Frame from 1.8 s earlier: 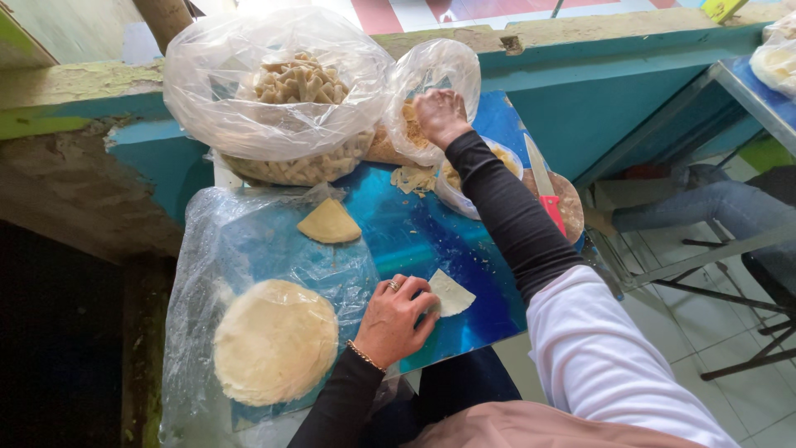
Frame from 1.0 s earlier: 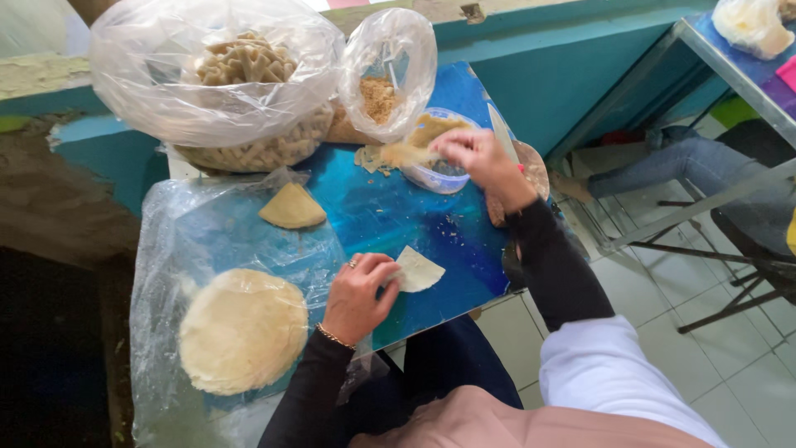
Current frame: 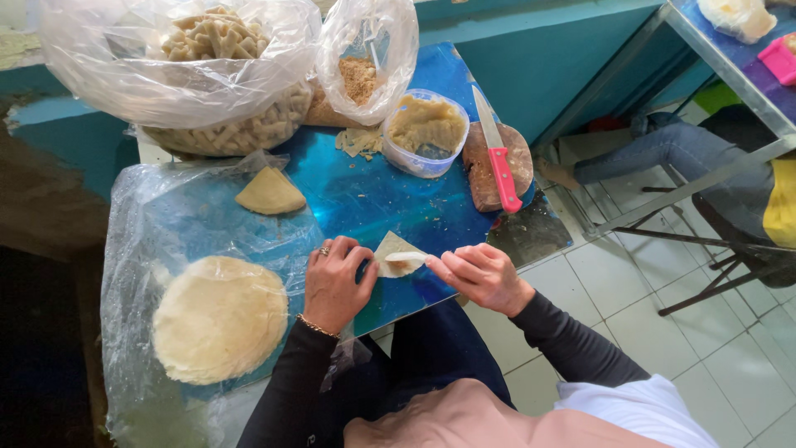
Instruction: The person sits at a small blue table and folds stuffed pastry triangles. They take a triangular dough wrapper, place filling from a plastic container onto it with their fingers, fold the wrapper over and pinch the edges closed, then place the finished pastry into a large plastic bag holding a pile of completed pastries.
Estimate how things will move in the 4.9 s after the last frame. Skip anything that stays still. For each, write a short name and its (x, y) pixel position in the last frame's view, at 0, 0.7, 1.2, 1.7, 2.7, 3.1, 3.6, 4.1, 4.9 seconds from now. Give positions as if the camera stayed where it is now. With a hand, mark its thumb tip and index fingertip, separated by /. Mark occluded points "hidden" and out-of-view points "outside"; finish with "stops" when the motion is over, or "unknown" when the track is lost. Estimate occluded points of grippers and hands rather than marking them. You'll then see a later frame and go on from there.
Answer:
small pale plastic spoon: (408, 258) (408, 179) hidden hidden hidden hidden hidden hidden hidden
triangular dough wrapper: (397, 258) (397, 258) (397, 258) (399, 256) (391, 249) (393, 249) (390, 248) (392, 245) (381, 229)
left hand: (375, 266)/(369, 258) (378, 265)/(370, 267) (382, 264)/(373, 265) (387, 273)/(386, 254) (386, 255)/(382, 255) (387, 253)/(381, 252) (386, 251)/(383, 251) (388, 247)/(384, 247) (348, 221)/(353, 212)
right hand: (450, 266)/(426, 262) (445, 183)/(440, 177) (373, 86)/(370, 85) (422, 261)/(430, 252) (396, 255)/(400, 250) (396, 257)/(401, 252) (399, 262)/(400, 254) (397, 254)/(402, 245) (380, 255)/(381, 212)

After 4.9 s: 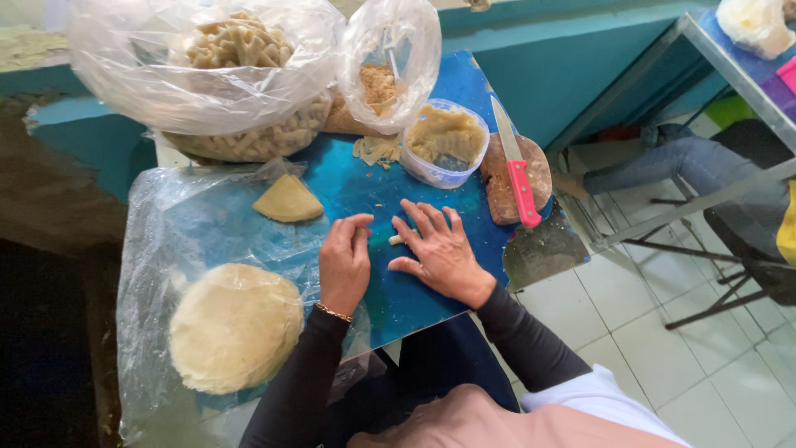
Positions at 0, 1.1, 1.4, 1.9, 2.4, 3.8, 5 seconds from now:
triangular dough wrapper: hidden hidden hidden (379, 186) (418, 257) stops
left hand: (364, 230)/(369, 221) (367, 236)/(370, 222) (328, 225)/(311, 195) (322, 224)/(308, 199) (401, 271)/(398, 263) (398, 270)/(393, 267) (399, 270)/(396, 261)
right hand: (394, 265)/(397, 222) (294, 196)/(294, 190) (302, 183)/(299, 179) (391, 188)/(388, 184) (438, 244)/(432, 225) (442, 241)/(411, 235) (389, 100)/(393, 100)

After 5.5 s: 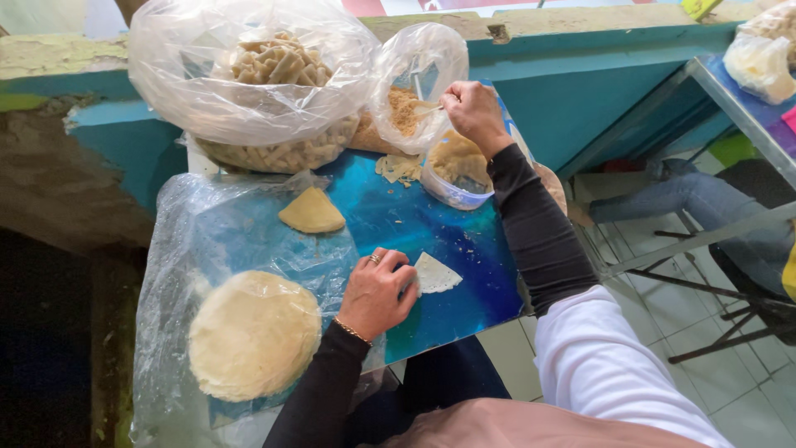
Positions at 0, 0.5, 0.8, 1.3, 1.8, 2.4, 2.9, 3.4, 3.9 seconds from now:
small pale plastic spoon: (427, 107) (439, 244) (446, 265) (448, 269) (452, 260) (411, 109) hidden hidden hidden
left hand: (415, 284)/(409, 280) (408, 274)/(410, 260) (418, 289)/(428, 267) (422, 297)/(430, 279) (419, 293)/(421, 279) (427, 302)/(435, 277) (417, 291)/(418, 273) (406, 284)/(398, 281) (408, 284)/(402, 281)
right hand: (444, 97)/(445, 101) (465, 230)/(460, 229) (465, 262)/(462, 255) (479, 270)/(468, 259) (476, 256)/(476, 251) (413, 101)/(413, 85) (461, 282)/(468, 277) (445, 281)/(451, 275) (450, 285)/(446, 278)

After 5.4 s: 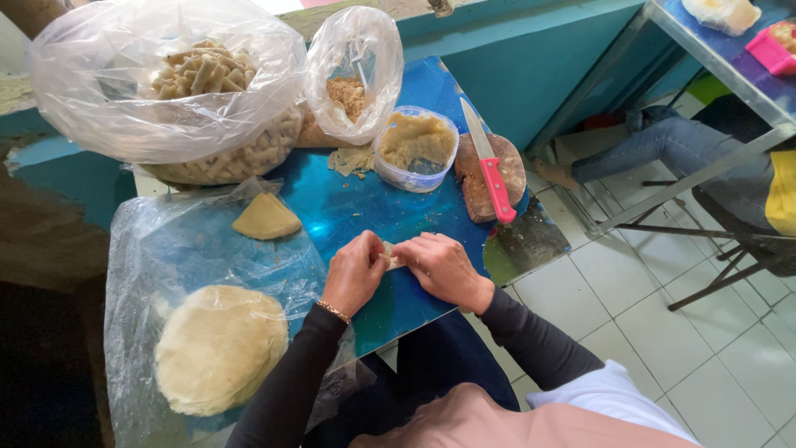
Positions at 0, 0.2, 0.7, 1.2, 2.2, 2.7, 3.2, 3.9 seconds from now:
triangular dough wrapper: (391, 256) (388, 256) (388, 252) (388, 251) (390, 250) (391, 249) (379, 239) (382, 248)
left hand: (385, 257)/(377, 249) (383, 254)/(377, 250) (385, 258)/(383, 257) (384, 254)/(380, 251) (389, 257)/(386, 253) (385, 256)/(383, 248) (377, 250)/(376, 235) (372, 248)/(369, 246)
right hand: (400, 265)/(398, 254) (398, 269)/(396, 260) (395, 257)/(397, 251) (395, 263)/(396, 252) (395, 255)/(398, 248) (398, 252)/(396, 242) (387, 255)/(382, 224) (397, 255)/(393, 246)

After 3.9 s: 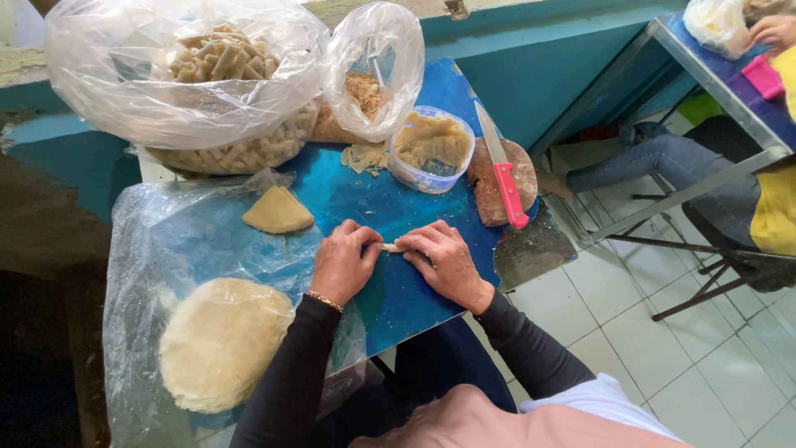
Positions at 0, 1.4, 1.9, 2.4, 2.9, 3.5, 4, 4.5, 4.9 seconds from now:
triangular dough wrapper: (391, 248) (401, 245) (406, 242) (399, 242) (398, 246) (402, 245) (402, 247) (396, 244) (399, 240)
left hand: (380, 247)/(377, 245) (401, 249)/(399, 241) (396, 251)/(401, 241) (394, 247)/(397, 239) (389, 244)/(389, 241) (401, 256)/(399, 242) (394, 247)/(403, 237) (393, 243)/(396, 241) (401, 254)/(398, 239)

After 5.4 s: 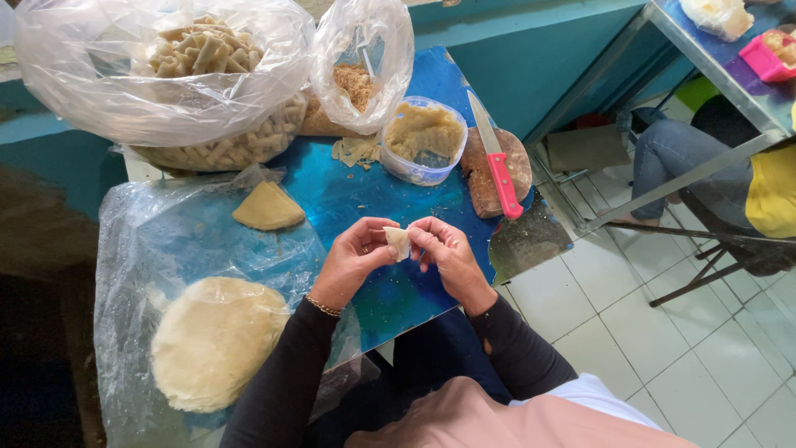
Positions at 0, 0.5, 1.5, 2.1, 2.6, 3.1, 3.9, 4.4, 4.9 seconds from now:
triangular dough wrapper: (397, 243) (404, 256) (408, 269) (402, 275) (403, 278) (400, 275) (401, 279) (398, 280) (402, 273)
left hand: (393, 251)/(396, 227) (401, 268)/(397, 236) (394, 268)/(390, 265) (388, 276)/(382, 273) (395, 279)/(385, 269) (386, 263)/(383, 264) (386, 286)/(387, 281) (388, 288)/(390, 282) (391, 291)/(393, 284)
right hand: (416, 231)/(408, 234) (412, 250)/(413, 235) (418, 259)/(412, 250) (413, 288)/(408, 277) (414, 290)/(406, 280) (413, 290)/(407, 281) (407, 287)/(406, 269) (403, 277)/(400, 266) (397, 259)/(401, 256)

